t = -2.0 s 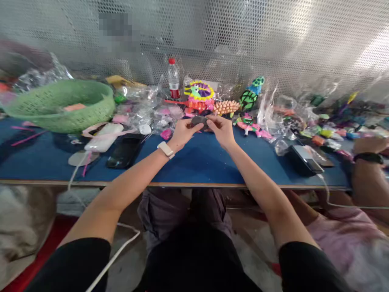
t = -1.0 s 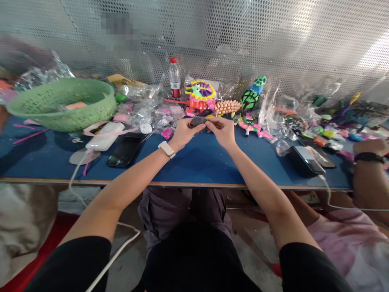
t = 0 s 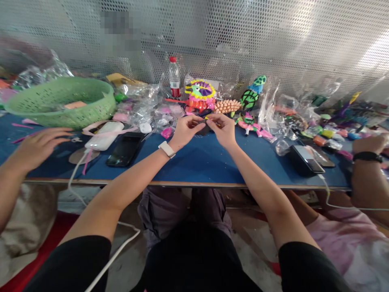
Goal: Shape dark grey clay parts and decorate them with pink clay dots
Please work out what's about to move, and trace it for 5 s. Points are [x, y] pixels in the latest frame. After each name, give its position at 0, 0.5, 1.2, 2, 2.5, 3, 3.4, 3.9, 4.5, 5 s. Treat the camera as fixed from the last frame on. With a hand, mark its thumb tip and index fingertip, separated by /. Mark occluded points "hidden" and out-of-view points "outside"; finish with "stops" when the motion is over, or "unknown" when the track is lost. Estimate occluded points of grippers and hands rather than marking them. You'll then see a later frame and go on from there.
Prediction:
flat dark grey clay piece: [199, 124] [200, 124] [203, 128] [204, 126] [205, 124] [205, 125] [206, 125] [206, 126] [208, 121] [211, 120]
left hand: [209, 125]/[204, 123] [207, 121]/[203, 121] [206, 120]/[203, 122] [205, 122]/[201, 115] [201, 119]/[202, 116] [204, 122]/[206, 113] [204, 123]/[206, 114] [206, 124]/[206, 115] [207, 125]/[203, 120] [207, 124]/[204, 123]

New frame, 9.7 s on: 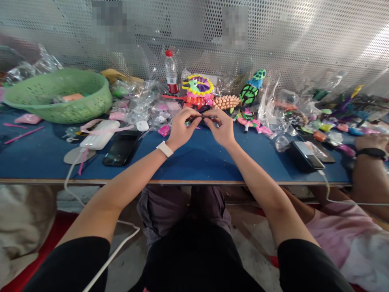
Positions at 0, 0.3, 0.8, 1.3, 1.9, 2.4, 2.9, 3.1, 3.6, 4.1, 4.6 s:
left hand: [202, 117]/[201, 118] [204, 119]/[202, 119] [203, 115]/[200, 122] [204, 116]/[200, 123] [199, 110]/[200, 123] [202, 111]/[203, 123] [203, 112]/[202, 123] [201, 110]/[204, 122] [207, 120]/[202, 116] [210, 126]/[205, 124] [206, 120]/[203, 123]
right hand: [202, 118]/[201, 118] [202, 118]/[200, 117] [201, 120]/[198, 119] [199, 122]/[197, 121] [199, 121]/[197, 120] [199, 123]/[198, 115] [204, 117]/[201, 118] [205, 115]/[202, 117] [210, 110]/[207, 115] [206, 114]/[207, 118] [204, 114]/[208, 119]

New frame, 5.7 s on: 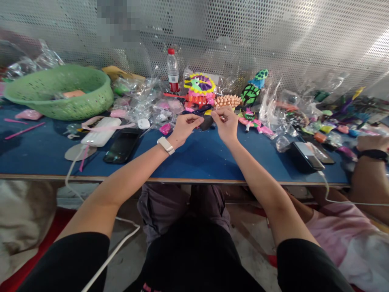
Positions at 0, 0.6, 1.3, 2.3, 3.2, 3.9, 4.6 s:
left hand: [207, 117]/[201, 122] [208, 119]/[202, 122] [206, 117]/[206, 124] [208, 117]/[206, 129] [206, 112]/[210, 130] [205, 110]/[207, 127] [206, 111]/[205, 128]
right hand: [210, 110]/[210, 117] [207, 111]/[209, 118] [205, 121]/[202, 115] [201, 120]/[203, 119] [207, 120]/[206, 121] [206, 118]/[206, 119] [203, 119]/[204, 120]

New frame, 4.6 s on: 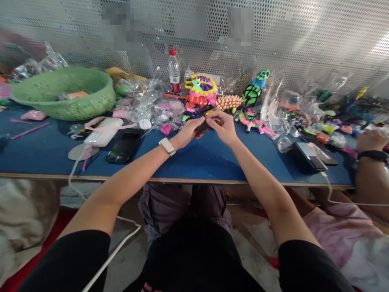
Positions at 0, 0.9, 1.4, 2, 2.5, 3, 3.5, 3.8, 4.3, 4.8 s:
flat dark grey clay piece: [202, 126] [205, 118] [208, 114] [212, 116] [206, 143] stops
dark grey clay in clear wrapper: hidden hidden hidden [190, 131] [187, 128] [198, 122] stops
left hand: [207, 112]/[206, 128] [213, 125]/[204, 127] [209, 124]/[202, 120] [201, 114]/[199, 114] [184, 133]/[190, 128] [202, 126]/[203, 125] [199, 128]/[200, 121] [200, 129]/[201, 120] [200, 128]/[202, 119] [198, 112]/[201, 115]
right hand: [204, 119]/[205, 120] [203, 119]/[209, 123] [204, 119]/[208, 118] [205, 119]/[210, 112] [199, 132]/[206, 138] [200, 125]/[205, 125] [199, 124]/[205, 129] [197, 127]/[204, 128] [197, 128]/[204, 131] [203, 121]/[202, 118]

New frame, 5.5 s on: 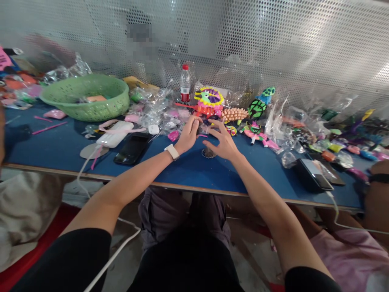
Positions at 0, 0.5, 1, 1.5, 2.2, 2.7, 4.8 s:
right hand: [202, 141]/[199, 130] [202, 141]/[198, 138] [204, 141]/[198, 138] [205, 140]/[200, 138] [204, 141]/[200, 138] [204, 140]/[198, 129] [206, 137]/[211, 135]

